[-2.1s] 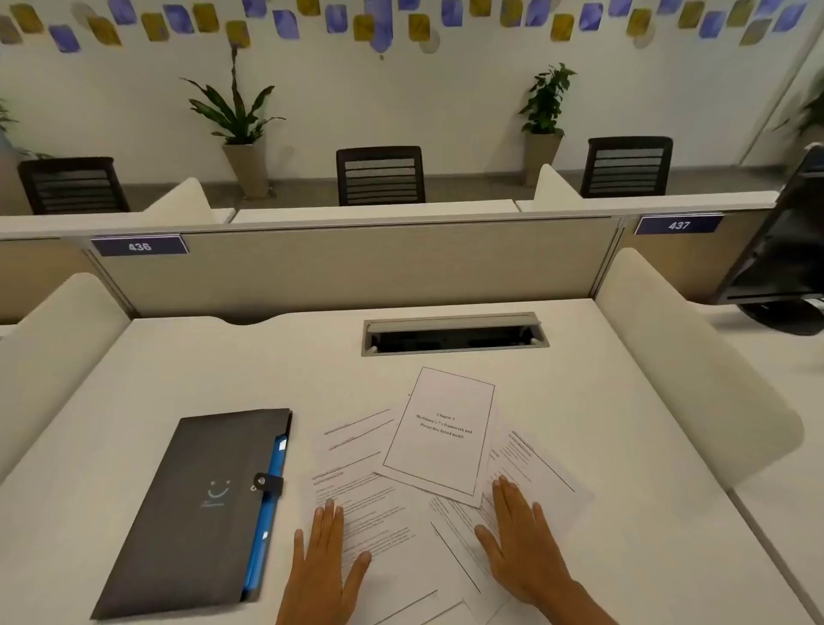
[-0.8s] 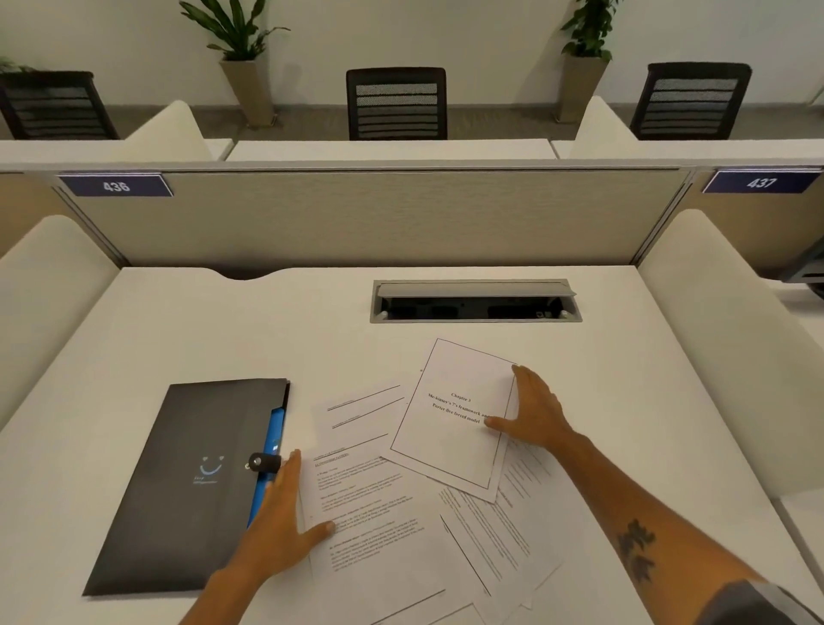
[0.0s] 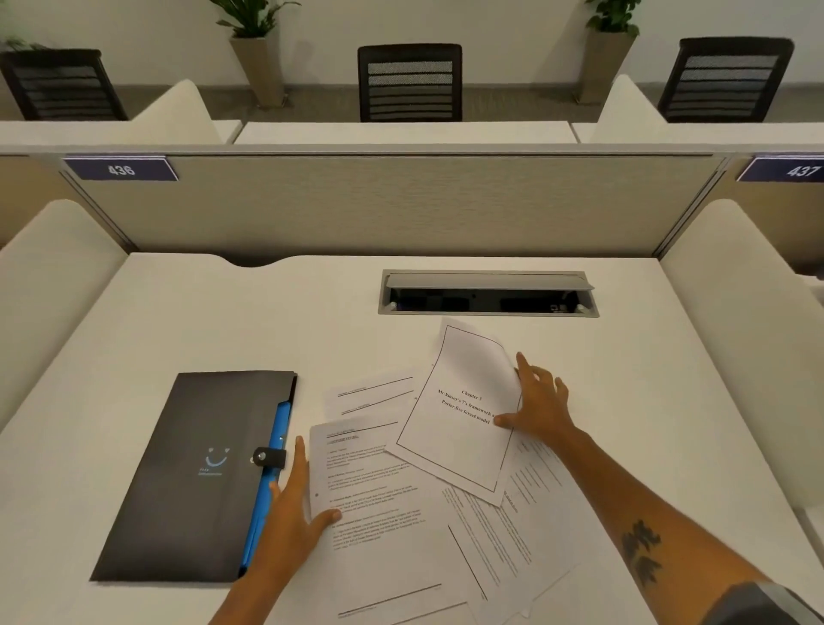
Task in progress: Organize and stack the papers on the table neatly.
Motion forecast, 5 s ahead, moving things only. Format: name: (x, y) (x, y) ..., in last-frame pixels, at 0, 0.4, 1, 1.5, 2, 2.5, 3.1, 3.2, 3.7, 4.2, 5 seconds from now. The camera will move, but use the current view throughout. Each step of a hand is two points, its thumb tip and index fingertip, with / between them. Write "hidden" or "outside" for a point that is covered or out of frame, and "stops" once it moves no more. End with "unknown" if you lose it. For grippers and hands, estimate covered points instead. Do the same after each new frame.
paper stack with bordered title page: (461, 410) (451, 423) (396, 515) (375, 522) (371, 520) (367, 513) (422, 541) (431, 543) (419, 542) (398, 544) (338, 518)
sheet with text paragraphs: (384, 515) (380, 516) (351, 529) hidden hidden hidden hidden hidden hidden hidden hidden
sheet with text and lists: (515, 513) (515, 513) (515, 513) (515, 513) (515, 513) (507, 530) (519, 556) (520, 556) hidden hidden hidden
sheet with circular diagram: hidden hidden outside outside outside outside outside outside outside outside (479, 511)
left hand: (343, 506)/(298, 440) (338, 512)/(290, 460) (309, 512)/(317, 517) (330, 512)/(307, 494) (324, 512)/(299, 492) (319, 510)/(311, 499) (380, 520)/(366, 494) (387, 525)/(379, 499) (375, 520)/(369, 501) (357, 539)/(352, 516) (303, 539)/(297, 515)
right hand: (491, 416)/(524, 354) (492, 423)/(526, 371) (443, 505)/(457, 439) (408, 502)/(427, 446) (541, 526)/(620, 504) (537, 546)/(599, 494) (550, 537)/(551, 521) (543, 534)/(540, 524) (485, 517)/(470, 511) (449, 495)/(429, 499) (493, 455)/(548, 396)

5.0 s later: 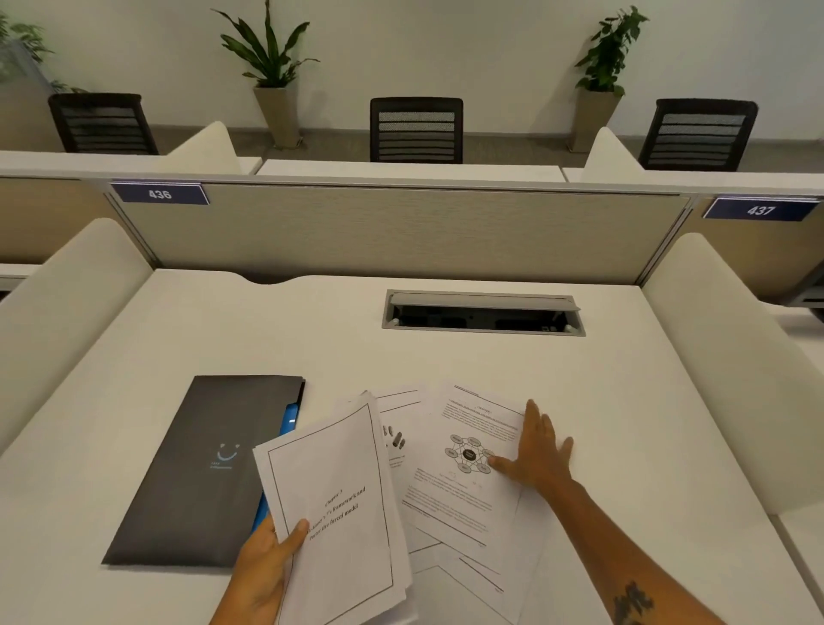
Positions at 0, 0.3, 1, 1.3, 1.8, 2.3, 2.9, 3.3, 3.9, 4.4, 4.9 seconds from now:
paper stack with bordered title page: (339, 513) (339, 506) (383, 521) (393, 521) (389, 529) (368, 524) (353, 516) (347, 513) (350, 508) (333, 497) (321, 481)
sheet with circular diagram: (467, 461) (469, 462) (463, 518) hidden hidden hidden hidden hidden hidden hidden hidden
sheet with dark illustrations: (397, 441) (397, 441) (397, 441) (397, 441) (397, 441) (397, 441) (397, 441) (384, 449) (381, 443) (385, 419) (443, 358)
left hand: (306, 525)/(301, 506) (312, 515)/(305, 495) (345, 520)/(341, 507) (347, 513)/(347, 504) (343, 529)/(338, 516) (324, 530)/(319, 517) (311, 529)/(305, 510) (306, 522)/(294, 505) (306, 524)/(296, 505) (294, 515)/(291, 497) (284, 492)/(285, 476)
right hand: (486, 454)/(537, 401) (485, 456)/(514, 399) (483, 489)/(479, 477) (456, 490)/(452, 479) (435, 494)/(423, 491) (524, 484)/(573, 443) (437, 471)/(458, 407) (413, 457)/(422, 381) (416, 457)/(420, 383) (452, 390)/(448, 385) (506, 337)/(512, 332)

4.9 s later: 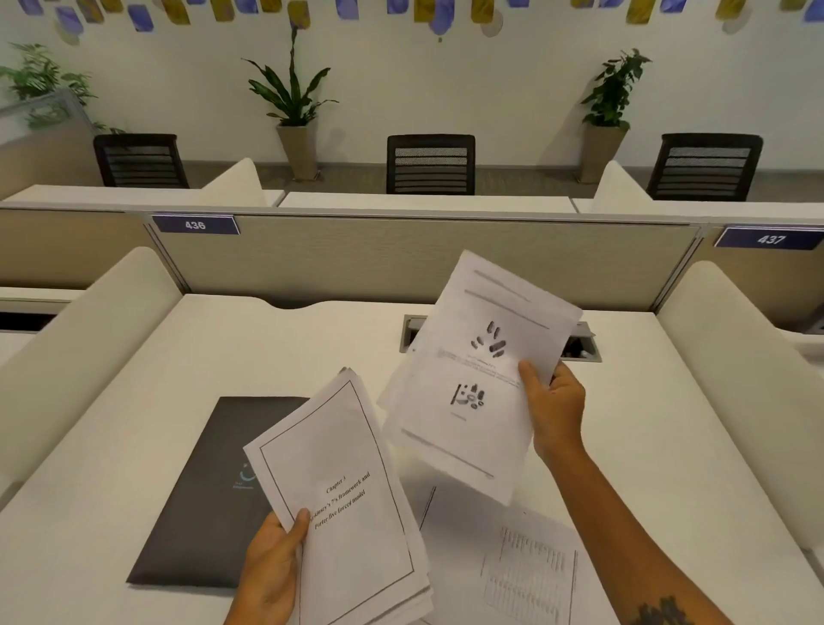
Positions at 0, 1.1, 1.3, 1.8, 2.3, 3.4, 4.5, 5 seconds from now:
paper stack with bordered title page: (342, 503) (400, 546) (387, 544) (385, 546) (389, 534) (445, 504) (470, 476) (463, 467)
sheet with printed table: (509, 567) (509, 567) (509, 567) (521, 582) (533, 558) hidden hidden hidden
left hand: (307, 513)/(308, 497) (353, 545)/(347, 530) (344, 544)/(340, 526) (341, 543)/(338, 528) (348, 527)/(344, 509) (398, 472)/(397, 456) (417, 464)/(412, 442) (415, 467)/(400, 435)
right hand: (525, 361)/(530, 356) (472, 484)/(441, 506) (509, 531)/(531, 512) (511, 621)/(587, 528) (558, 566)/(591, 487) (499, 400)/(472, 409) (513, 468)/(533, 441) (508, 475)/(521, 450)

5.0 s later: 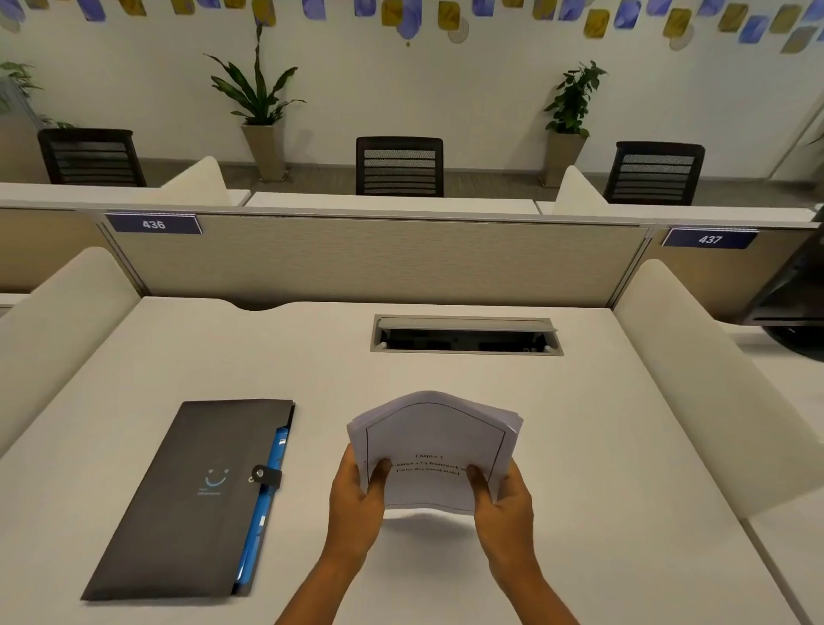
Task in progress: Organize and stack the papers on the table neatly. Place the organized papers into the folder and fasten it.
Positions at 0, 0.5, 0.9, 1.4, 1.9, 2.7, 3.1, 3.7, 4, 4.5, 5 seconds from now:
black and blue expanding folder: (198, 492) (198, 492) (198, 492) (198, 492) (198, 492) (198, 492) (198, 490) (300, 464) (322, 477) (341, 490) (354, 499)
paper stack with bordered title page: (431, 459) (433, 467) (432, 485) (430, 484) (431, 479) (464, 505) (467, 506) (431, 453) (421, 455) (411, 454) (389, 456)
left hand: (385, 461)/(370, 431) (393, 473)/(379, 448) (394, 488)/(380, 458) (390, 496)/(379, 474) (389, 497)/(378, 471) (263, 532)/(229, 494) (231, 506)/(228, 483) (275, 449)/(288, 452) (311, 457)/(319, 469) (332, 461)/(336, 449) (346, 467)/(350, 464)
right hand: (474, 464)/(486, 439) (461, 477)/(479, 452) (460, 491)/(483, 462) (459, 498)/(470, 479) (459, 492)/(471, 471) (495, 527)/(503, 512) (501, 529)/(504, 513) (478, 465)/(476, 447) (470, 455)/(466, 436) (460, 433)/(449, 421) (419, 455)/(416, 447)

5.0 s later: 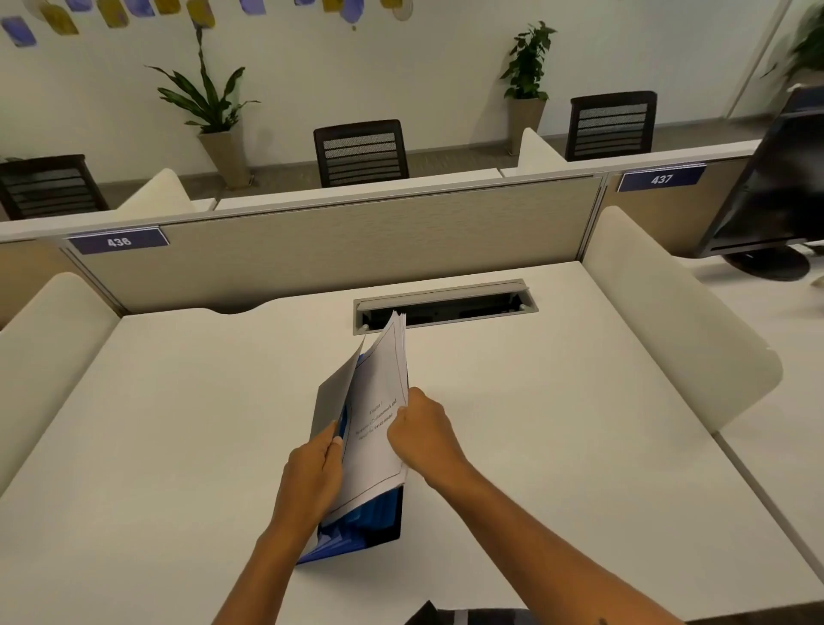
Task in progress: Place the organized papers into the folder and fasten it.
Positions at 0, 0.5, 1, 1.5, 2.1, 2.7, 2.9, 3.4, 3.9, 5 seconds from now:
black and blue expanding folder: (345, 461) (357, 461) (371, 452) (372, 452) (357, 462) (369, 468) (368, 467) (368, 466) (368, 464) (317, 393)
paper stack with bordered title page: (375, 420) (370, 434) (368, 433) (374, 434) (393, 444) hidden hidden hidden hidden hidden
left hand: (336, 437)/(342, 435) (343, 438)/(341, 420) (353, 437)/(352, 423) (356, 440)/(352, 422) (377, 452)/(372, 432) (423, 490)/(405, 453) (426, 492)/(410, 465) (357, 467)/(358, 459) (311, 477)/(300, 468) (264, 418)/(269, 406)
right hand: (402, 415)/(399, 409) (386, 444)/(389, 428) (374, 436)/(378, 435) (367, 458)/(362, 459) (396, 450)/(409, 455) (436, 461)/(436, 440) (430, 461)/(426, 451) (417, 452)/(418, 452) (417, 457)/(417, 454) (374, 394)/(383, 376)

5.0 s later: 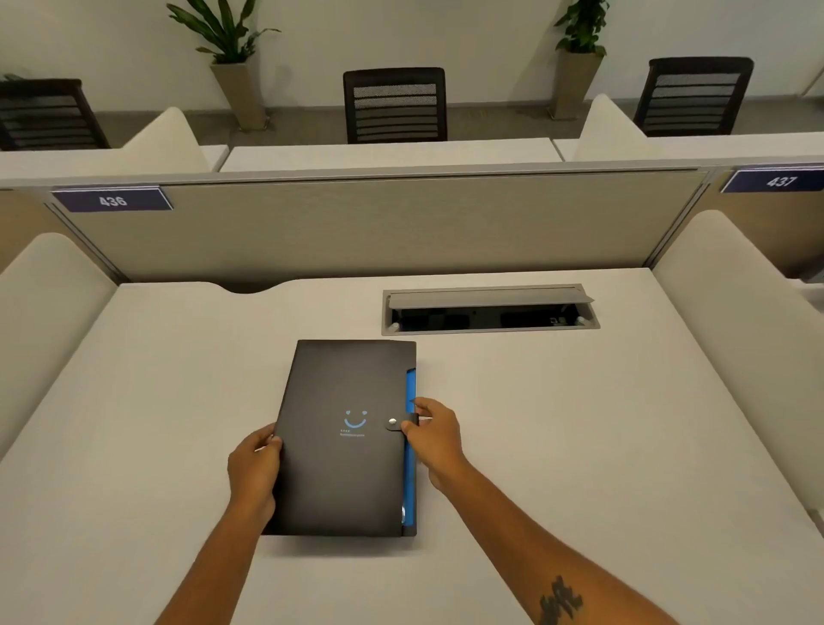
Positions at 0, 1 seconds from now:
black and blue expanding folder: (345, 433) (316, 330)
left hand: (277, 441)/(283, 426) (251, 311)/(273, 331)
right hand: (408, 423)/(418, 399) (354, 328)/(369, 312)

